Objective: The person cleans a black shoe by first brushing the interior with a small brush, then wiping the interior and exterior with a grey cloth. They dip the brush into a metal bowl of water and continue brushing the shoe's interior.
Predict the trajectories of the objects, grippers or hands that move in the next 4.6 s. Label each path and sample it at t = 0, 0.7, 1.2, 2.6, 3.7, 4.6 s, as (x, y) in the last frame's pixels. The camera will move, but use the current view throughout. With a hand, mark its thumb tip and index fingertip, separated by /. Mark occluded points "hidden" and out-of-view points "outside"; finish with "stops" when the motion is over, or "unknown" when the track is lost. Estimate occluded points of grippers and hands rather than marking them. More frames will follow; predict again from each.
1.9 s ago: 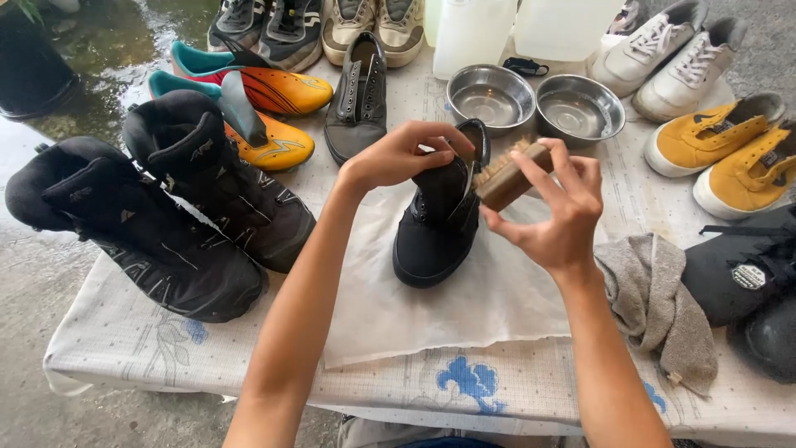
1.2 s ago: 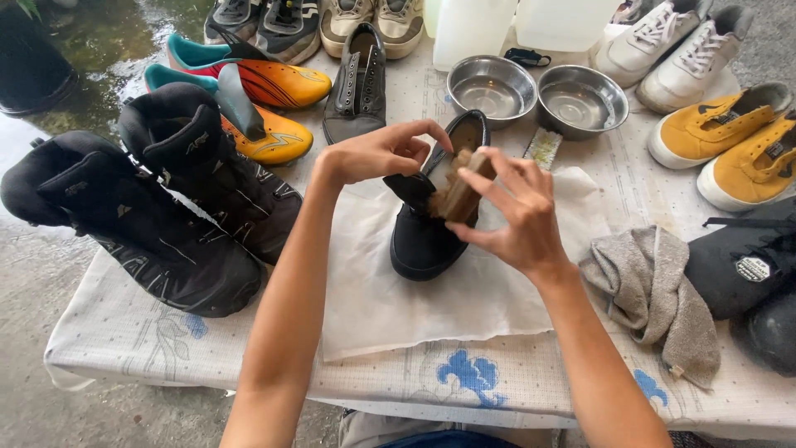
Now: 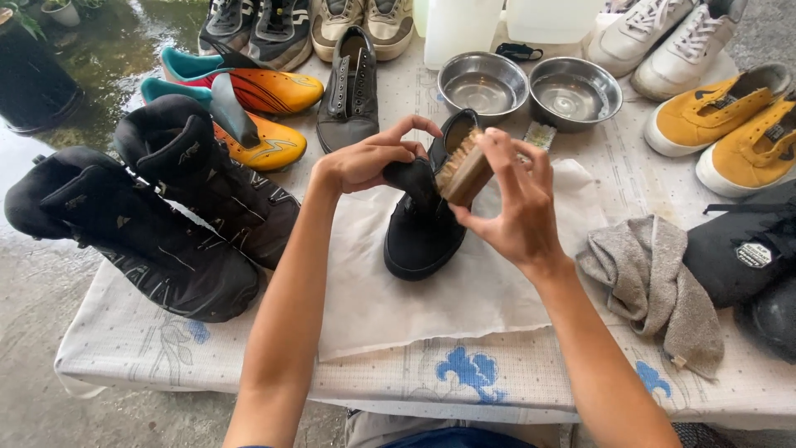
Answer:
wooden shoe brush: (465, 169) (449, 228) (443, 223) (466, 225) (471, 217) (450, 216)
left hand: (411, 156)/(437, 132) (415, 157)/(435, 141) (416, 156)/(437, 139) (453, 179)/(490, 128) (460, 175)/(495, 126) (472, 124)/(487, 119)
right hand: (459, 202)/(479, 138) (456, 261)/(445, 196) (450, 261)/(439, 190) (464, 274)/(472, 184) (487, 260)/(456, 196) (455, 252)/(432, 193)

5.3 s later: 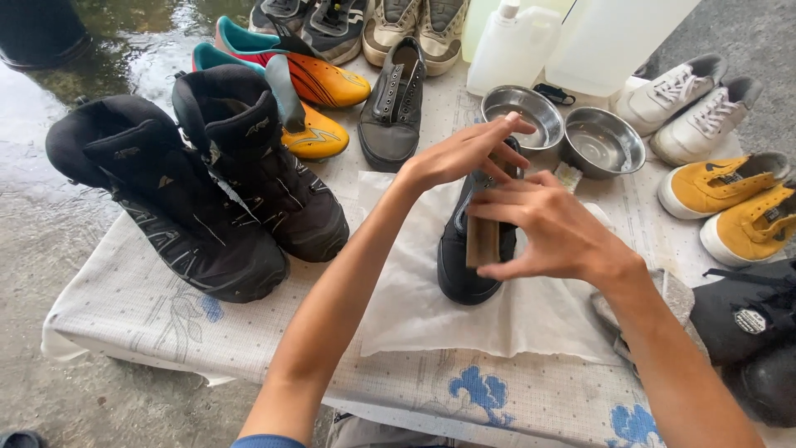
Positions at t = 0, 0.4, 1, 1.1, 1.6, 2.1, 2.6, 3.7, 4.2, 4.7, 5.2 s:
black canvas sneaker: (468, 229) (469, 233) (476, 229) (477, 229) (476, 229) (476, 230) (477, 230) (486, 230) (491, 232) (482, 229) (494, 229)
wooden shoe brush: (483, 236) (486, 216) (516, 244) (531, 243) (496, 237) (515, 221) (508, 218) (550, 212) (668, 220) (660, 237) (670, 241)
grey cloth: (672, 299) (672, 299) (672, 299) (672, 299) (672, 299) (672, 299) (672, 299) (672, 299) (672, 299) (672, 299) (682, 311)
left hand: (515, 115)/(538, 131) (518, 141)/(536, 150) (512, 190)/(538, 171) (507, 201)/(529, 186) (511, 188)/(547, 175) (528, 149)/(541, 131) (530, 157)/(545, 167) (537, 150)/(539, 147) (532, 223)/(532, 204) (506, 213)/(484, 205) (523, 203)/(494, 195)
right hand: (482, 271)/(469, 215) (484, 244)/(479, 200) (533, 283)/(504, 215) (548, 287)/(525, 210) (487, 265)/(494, 220) (497, 246)/(522, 210) (478, 237)/(513, 205) (523, 234)/(564, 189) (659, 228)/(686, 220) (632, 244)/(727, 219) (612, 323)/(628, 289)

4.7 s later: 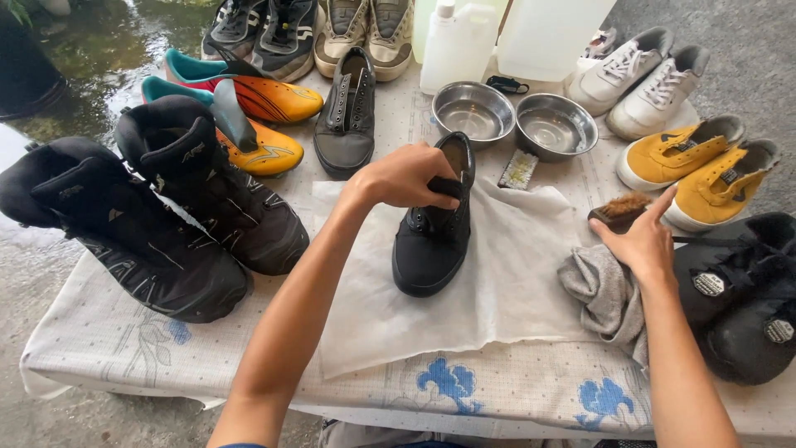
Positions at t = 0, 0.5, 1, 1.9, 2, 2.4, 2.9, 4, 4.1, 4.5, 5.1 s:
black canvas sneaker: (435, 224) (444, 222) (448, 225) (446, 231) (445, 234) (453, 235) (452, 240) (451, 272) (451, 264) (451, 262) (453, 231)
grey cloth: (604, 294) (584, 278) (494, 248) (455, 213) (452, 210) (490, 187) (461, 204) (474, 209) (465, 204) (463, 216) (525, 208)
left hand: (456, 206)/(434, 201) (469, 194)/(439, 190) (484, 186)/(474, 197) (458, 137)/(471, 192) (457, 137)/(475, 202) (447, 133)/(480, 176) (424, 120)/(472, 131) (386, 110)/(458, 127) (396, 112)/(469, 132) (406, 123)/(464, 144) (392, 109)/(460, 129)
right hand: (594, 222)/(680, 186) (577, 301)/(591, 266) (501, 262)/(491, 250) (452, 224)/(452, 220) (469, 198)/(471, 188) (509, 179)/(517, 170) (436, 219)/(442, 177) (430, 240)/(447, 181) (425, 237)/(442, 181) (444, 224)/(445, 191) (509, 243)/(517, 147)

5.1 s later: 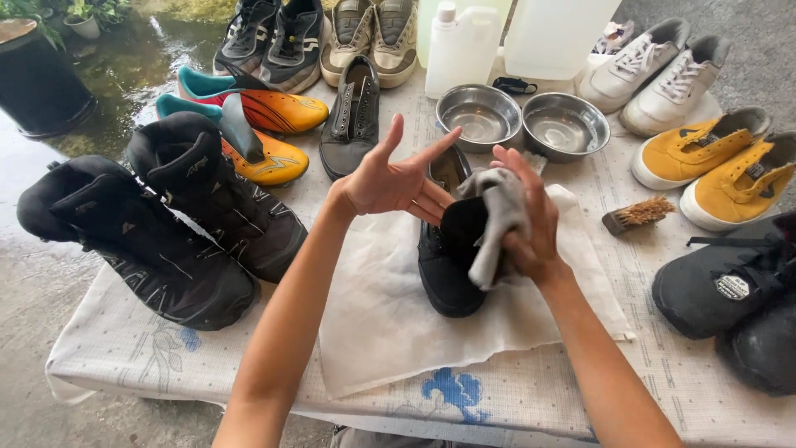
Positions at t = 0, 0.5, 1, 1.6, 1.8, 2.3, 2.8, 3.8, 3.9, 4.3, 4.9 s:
black canvas sneaker: (453, 236) (449, 255) (444, 236) (452, 234) (455, 237) (450, 240) (445, 236) (444, 242) (445, 241) (453, 240) (455, 242)
grey cloth: (495, 218) (462, 235) (482, 229) (504, 205) (553, 203) (485, 223) (480, 272) (465, 262) (472, 265) (484, 270) (504, 293)
left hand: (387, 117)/(458, 134) (409, 132)/(460, 134) (454, 213)/(430, 135) (438, 195)/(429, 147) (467, 229)/(444, 142) (449, 198)/(440, 141) (453, 187)/(437, 146) (480, 194)/(492, 154) (482, 193)/(497, 153) (490, 194)/(504, 150) (487, 198)/(508, 162)
right hand: (507, 249)/(514, 150) (454, 222)/(455, 198) (490, 226)/(508, 148) (522, 173)/(516, 189) (557, 175)/(534, 156) (459, 232)/(474, 198) (485, 267)/(464, 254) (473, 249)/(448, 241) (484, 252)/(458, 248) (494, 253)/(461, 245) (492, 256)/(466, 255)

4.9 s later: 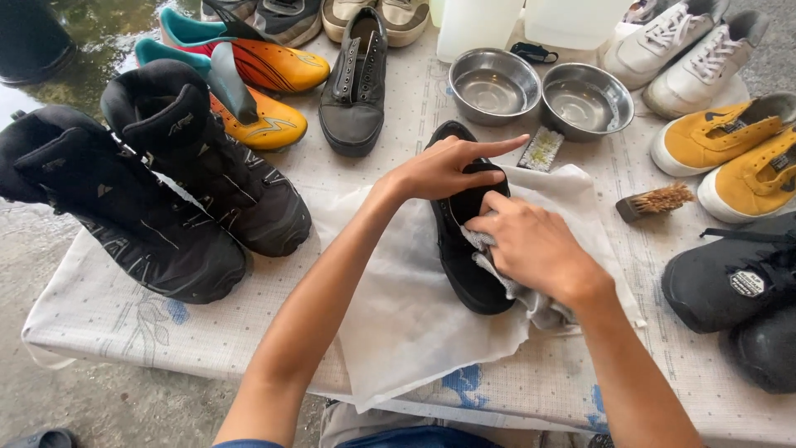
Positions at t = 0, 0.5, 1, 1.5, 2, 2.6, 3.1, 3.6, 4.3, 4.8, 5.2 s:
black canvas sneaker: (463, 224) (470, 229) (477, 232) (476, 233) (482, 235) (484, 237) (490, 244) (484, 244) (492, 257) (483, 247) (483, 269)
grey cloth: (512, 280) (515, 278) (506, 248) (504, 234) (532, 256) (534, 267) (529, 280) (506, 236) (491, 200) (536, 205) (460, 212)
left hand: (501, 178)/(528, 140) (510, 180)/(533, 146) (503, 178)/(514, 110) (496, 175)/(505, 121) (500, 173)/(504, 121) (505, 171)/(505, 117) (516, 182)/(517, 122) (483, 170)/(505, 115) (460, 147)/(491, 115) (461, 155)/(491, 111) (435, 133)/(496, 111)
right hand: (502, 241)/(474, 238) (515, 250)/(479, 242) (522, 229)/(491, 210) (523, 218)/(504, 197) (539, 225)/(515, 218) (544, 245)/(508, 236) (551, 252)/(508, 254) (514, 246)/(490, 223) (471, 206)/(495, 171) (564, 100)/(522, 151) (457, 222)/(459, 176)

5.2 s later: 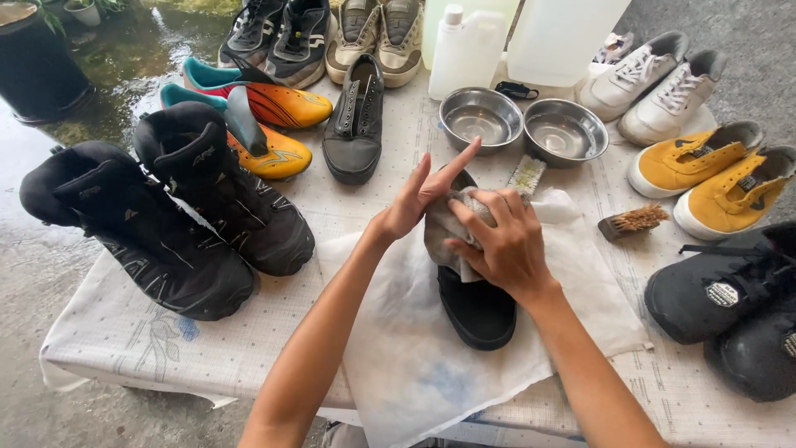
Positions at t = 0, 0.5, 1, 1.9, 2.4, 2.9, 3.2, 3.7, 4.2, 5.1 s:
black canvas sneaker: (474, 281) (476, 266) (476, 264) (448, 259) (443, 268) (449, 260) (447, 256) (445, 260) stops
grey cloth: (453, 230) (485, 214) (554, 216) (555, 225) (466, 233) (514, 216) (492, 220) (481, 232) (485, 246) (504, 254)
left hand: (428, 161)/(482, 142) (437, 166)/(484, 147) (472, 241)/(483, 154) (472, 220)/(482, 147) (466, 207)/(489, 154) (471, 205)/(499, 152) (472, 199)/(490, 146) (458, 202)/(477, 166) (471, 205)/(493, 168) (473, 206)/(495, 178)
right hand: (450, 240)/(451, 199) (494, 180)/(496, 211) (561, 183)/(530, 160) (566, 164)/(503, 172) (449, 259)/(466, 182) (519, 183)/(519, 169) (499, 215)/(485, 198) (477, 255)/(466, 229) (466, 247)/(464, 217) (474, 265)/(454, 252)

